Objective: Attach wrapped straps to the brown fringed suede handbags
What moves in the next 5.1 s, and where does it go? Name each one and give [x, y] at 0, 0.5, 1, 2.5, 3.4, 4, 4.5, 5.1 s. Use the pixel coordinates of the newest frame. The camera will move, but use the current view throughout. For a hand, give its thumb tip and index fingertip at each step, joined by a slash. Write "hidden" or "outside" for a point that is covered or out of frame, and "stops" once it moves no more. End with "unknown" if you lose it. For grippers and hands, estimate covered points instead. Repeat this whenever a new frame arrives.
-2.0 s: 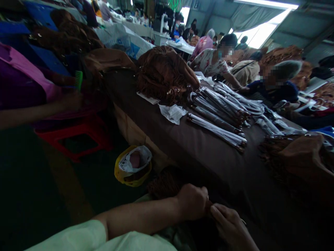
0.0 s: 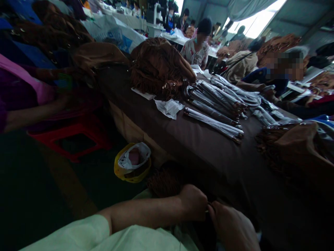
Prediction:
brown fringed suede handbag: [172, 186] [173, 185] [173, 186] [172, 183] [188, 205] [206, 220] [199, 203] [202, 186]
brown strap in white wrapping: [208, 209] [208, 208] [223, 238] [221, 233] [213, 210] [255, 246] [248, 233] [241, 226]
left hand: [206, 213]/[200, 207] [206, 214]/[201, 206] [209, 219]/[206, 207] [210, 206]/[204, 196] [214, 220]/[202, 204] [248, 235]/[226, 212] [213, 164]/[203, 162] [244, 235]/[236, 221]
right hand: [210, 205]/[212, 215] [206, 206]/[211, 219] [216, 212]/[217, 225] [210, 203]/[211, 216] [217, 209]/[212, 189] outside/[254, 250] outside outside/[267, 250]

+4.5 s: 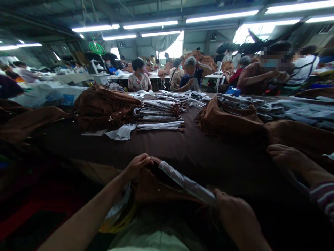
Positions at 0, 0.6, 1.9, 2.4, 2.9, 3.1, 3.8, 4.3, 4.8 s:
brown fringed suede handbag: [159, 192] [158, 177] [158, 177] [177, 189] [185, 188] [185, 188] [178, 192] [177, 194] [162, 181]
brown strap in white wrapping: [193, 188] [194, 188] [201, 177] [182, 180] [178, 181] [176, 179] [163, 168] [162, 169] [165, 177]
left hand: [152, 155]/[151, 159] [197, 192]/[193, 186] [194, 182]/[189, 176] [227, 176]/[225, 176] [213, 172]/[206, 176] [212, 174]/[206, 178] [210, 175]/[205, 181] [209, 177]/[205, 183] [206, 182]/[201, 186]
right hand: [226, 201]/[215, 194] [215, 194]/[211, 191] [207, 172]/[200, 170] [188, 178]/[186, 183] [220, 172]/[216, 175] [251, 155]/[246, 154] [211, 183]/[206, 182] [207, 194]/[205, 195] [210, 182]/[209, 183]

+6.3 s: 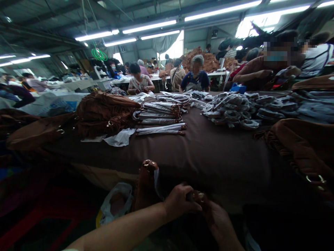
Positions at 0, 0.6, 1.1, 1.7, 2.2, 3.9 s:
left hand: [204, 214]/[196, 199] [204, 213]/[200, 203] [202, 212]/[201, 204] [200, 218]/[198, 204] [200, 228]/[193, 211] [199, 200]/[192, 194]
right hand: [201, 194]/[198, 193] [204, 196]/[202, 195] [209, 200]/[202, 199] [205, 199]/[198, 195] [202, 204]/[202, 214] [202, 189]/[195, 187]

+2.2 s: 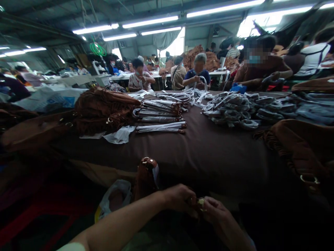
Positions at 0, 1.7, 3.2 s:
left hand: [199, 225]/[192, 208] [198, 198]/[192, 192] [199, 200]/[193, 197]
right hand: [202, 201]/[201, 211] [202, 187]/[195, 185] [197, 192]/[191, 188]

